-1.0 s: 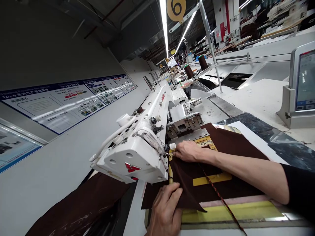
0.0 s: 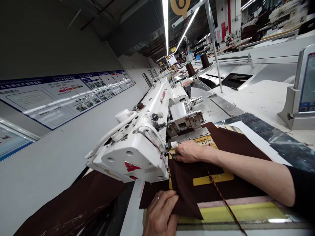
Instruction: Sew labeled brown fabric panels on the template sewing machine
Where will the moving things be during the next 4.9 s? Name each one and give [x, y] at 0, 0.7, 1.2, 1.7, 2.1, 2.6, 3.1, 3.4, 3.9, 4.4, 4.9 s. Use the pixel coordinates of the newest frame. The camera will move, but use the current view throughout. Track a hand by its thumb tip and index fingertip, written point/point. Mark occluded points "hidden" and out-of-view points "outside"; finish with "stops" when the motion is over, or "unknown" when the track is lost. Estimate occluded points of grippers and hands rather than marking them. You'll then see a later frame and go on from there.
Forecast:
small brown fabric panel: [185, 189] [184, 189] [184, 189] [185, 190] [185, 191] [185, 191] [185, 192] [185, 193] [186, 192] [184, 194] [183, 196]
left hand: [167, 210]/[180, 200] [169, 210]/[181, 206] [169, 211]/[181, 206] [170, 214]/[180, 209] [171, 214]/[181, 210] [171, 215]/[181, 213] [171, 216]/[180, 213] [170, 217]/[180, 213] [171, 216]/[181, 212] [165, 216]/[176, 207] [167, 218]/[175, 218]

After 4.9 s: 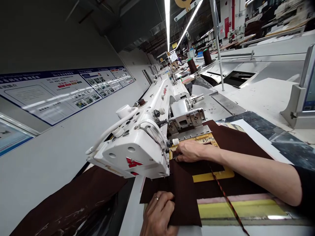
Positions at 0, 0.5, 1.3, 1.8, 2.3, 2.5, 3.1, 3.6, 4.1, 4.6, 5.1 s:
small brown fabric panel: [184, 192] [184, 193] [184, 192] [184, 192] [183, 191] [177, 190] [173, 188] [178, 197] stops
left hand: [167, 213]/[175, 213] [168, 214]/[174, 216] [167, 214]/[175, 216] [168, 212]/[174, 216] [164, 211]/[173, 203] [156, 203]/[166, 184] [154, 187]/[163, 179] [150, 223]/[168, 210] [155, 197]/[172, 186] [153, 201]/[171, 189] [154, 202]/[171, 190]
right hand: [178, 160]/[182, 156] [177, 157]/[181, 157] [179, 161]/[181, 157] [179, 160]/[181, 157] [176, 153]/[180, 154] [177, 155]/[181, 154] [178, 157]/[180, 154] [177, 158]/[180, 155] [179, 160]/[182, 156] stops

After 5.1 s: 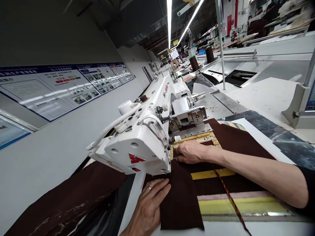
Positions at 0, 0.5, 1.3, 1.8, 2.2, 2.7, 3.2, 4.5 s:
small brown fabric panel: [181, 195] [181, 197] [182, 199] [182, 199] [182, 199] [181, 199] [182, 200] [181, 208]
small metal tool with braided cord: [176, 156] [177, 158] [177, 159] [177, 159] [177, 160] [176, 160] [177, 161] [177, 164]
left hand: [154, 198]/[172, 187] [157, 201]/[172, 191] [159, 205]/[172, 196] [160, 206]/[172, 195] [160, 206]/[171, 196] [159, 207]/[171, 195] [159, 209]/[172, 197] [152, 223]/[169, 208]
right hand: [179, 159]/[181, 157] [179, 162]/[181, 157] [179, 162]/[181, 158] [179, 164]/[180, 159] [179, 164]/[180, 159] [179, 163]/[180, 160] [179, 164]/[181, 160] [180, 168]/[180, 164]

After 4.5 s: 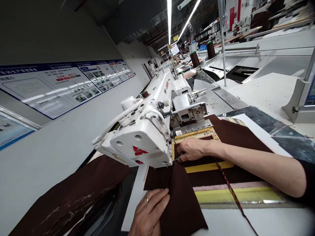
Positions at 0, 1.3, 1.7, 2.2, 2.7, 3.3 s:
left hand: [155, 210]/[170, 197] [159, 218]/[173, 205] [160, 219]/[172, 205] [162, 220]/[172, 204] [164, 233]/[174, 211] outside/[174, 210]

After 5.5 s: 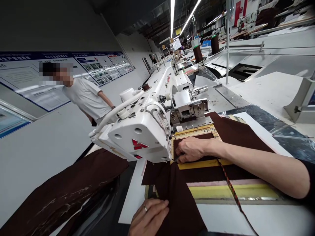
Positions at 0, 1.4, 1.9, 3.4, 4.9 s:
small brown fabric panel: [179, 198] [186, 199] [184, 198] [188, 196] [193, 197]
left hand: outside/[170, 208] [164, 169]/[160, 170] [162, 171]/[157, 183] [168, 176]/[159, 188] [171, 177]/[161, 191]

